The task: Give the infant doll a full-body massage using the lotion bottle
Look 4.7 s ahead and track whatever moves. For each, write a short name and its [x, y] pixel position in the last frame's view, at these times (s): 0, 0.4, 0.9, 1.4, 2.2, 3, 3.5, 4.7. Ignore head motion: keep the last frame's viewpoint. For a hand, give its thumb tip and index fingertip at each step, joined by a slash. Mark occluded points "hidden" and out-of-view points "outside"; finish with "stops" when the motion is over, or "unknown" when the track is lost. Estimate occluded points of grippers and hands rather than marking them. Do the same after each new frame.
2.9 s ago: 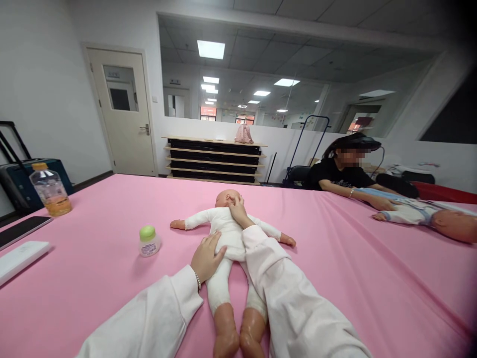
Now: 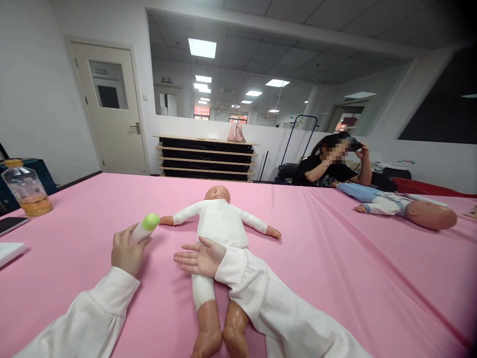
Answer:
small lotion bottle with green cap: [144, 230] [178, 249] [163, 244] [151, 240] stops
left hand: [147, 238]/[137, 227] [161, 248]/[178, 244] unknown
right hand: [196, 236]/[182, 246] [200, 231]/[179, 245] [195, 239]/[180, 246] [200, 233]/[169, 258] [222, 211]/[217, 205] [220, 224]/[226, 211] [223, 227]/[218, 214] [228, 232]/[217, 226]

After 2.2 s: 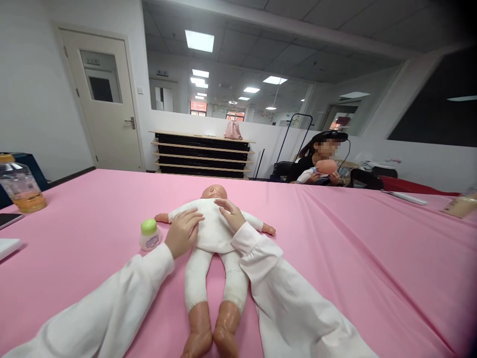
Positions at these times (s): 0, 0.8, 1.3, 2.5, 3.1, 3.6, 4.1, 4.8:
left hand: [196, 223]/[204, 219] [217, 218]/[217, 207] [216, 220]/[221, 211] [212, 222]/[219, 220] [212, 221]/[217, 219] [213, 219]/[216, 209] [213, 222]/[220, 216] [213, 223]/[221, 216]
right hand: [219, 207]/[214, 202] [217, 220]/[222, 208] [219, 223]/[214, 211] [224, 227]/[214, 222] [222, 227]/[214, 222] [220, 224]/[218, 213] stops

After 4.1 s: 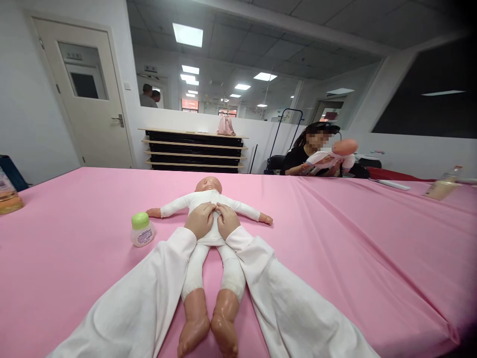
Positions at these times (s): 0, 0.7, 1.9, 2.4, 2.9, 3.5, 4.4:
left hand: [210, 212]/[216, 207] [209, 214]/[218, 206] [208, 214]/[212, 216] [205, 211]/[210, 204] [207, 213]/[215, 207] [207, 214]/[212, 215] [207, 213]/[213, 213]

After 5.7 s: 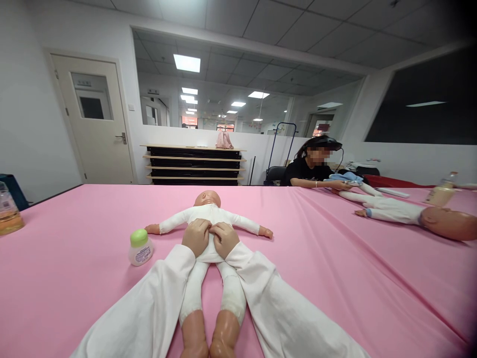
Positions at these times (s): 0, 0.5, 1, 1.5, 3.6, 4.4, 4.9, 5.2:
left hand: [206, 228]/[211, 227] [201, 226]/[206, 219] [203, 226]/[210, 217] [208, 230]/[217, 221] [219, 233]/[222, 224] [201, 226]/[205, 218] [221, 235]/[228, 226] [222, 219]/[224, 215]
right hand: [216, 235]/[208, 232] [217, 230]/[211, 221] [216, 230]/[211, 218] [216, 233]/[208, 224] [218, 225]/[220, 216] [208, 240]/[204, 225] unknown

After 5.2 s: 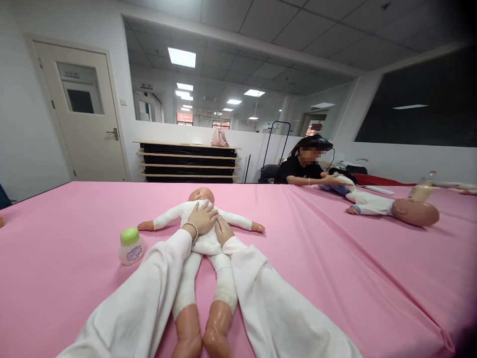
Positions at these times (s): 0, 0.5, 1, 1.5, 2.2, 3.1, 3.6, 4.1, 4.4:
left hand: [215, 216]/[218, 212] [208, 218]/[214, 215] [198, 207]/[197, 200] [198, 210]/[198, 209] [186, 213]/[178, 209] [168, 222]/[162, 214] [193, 295]/[206, 285] [187, 285]/[198, 278] [189, 281]/[198, 269]

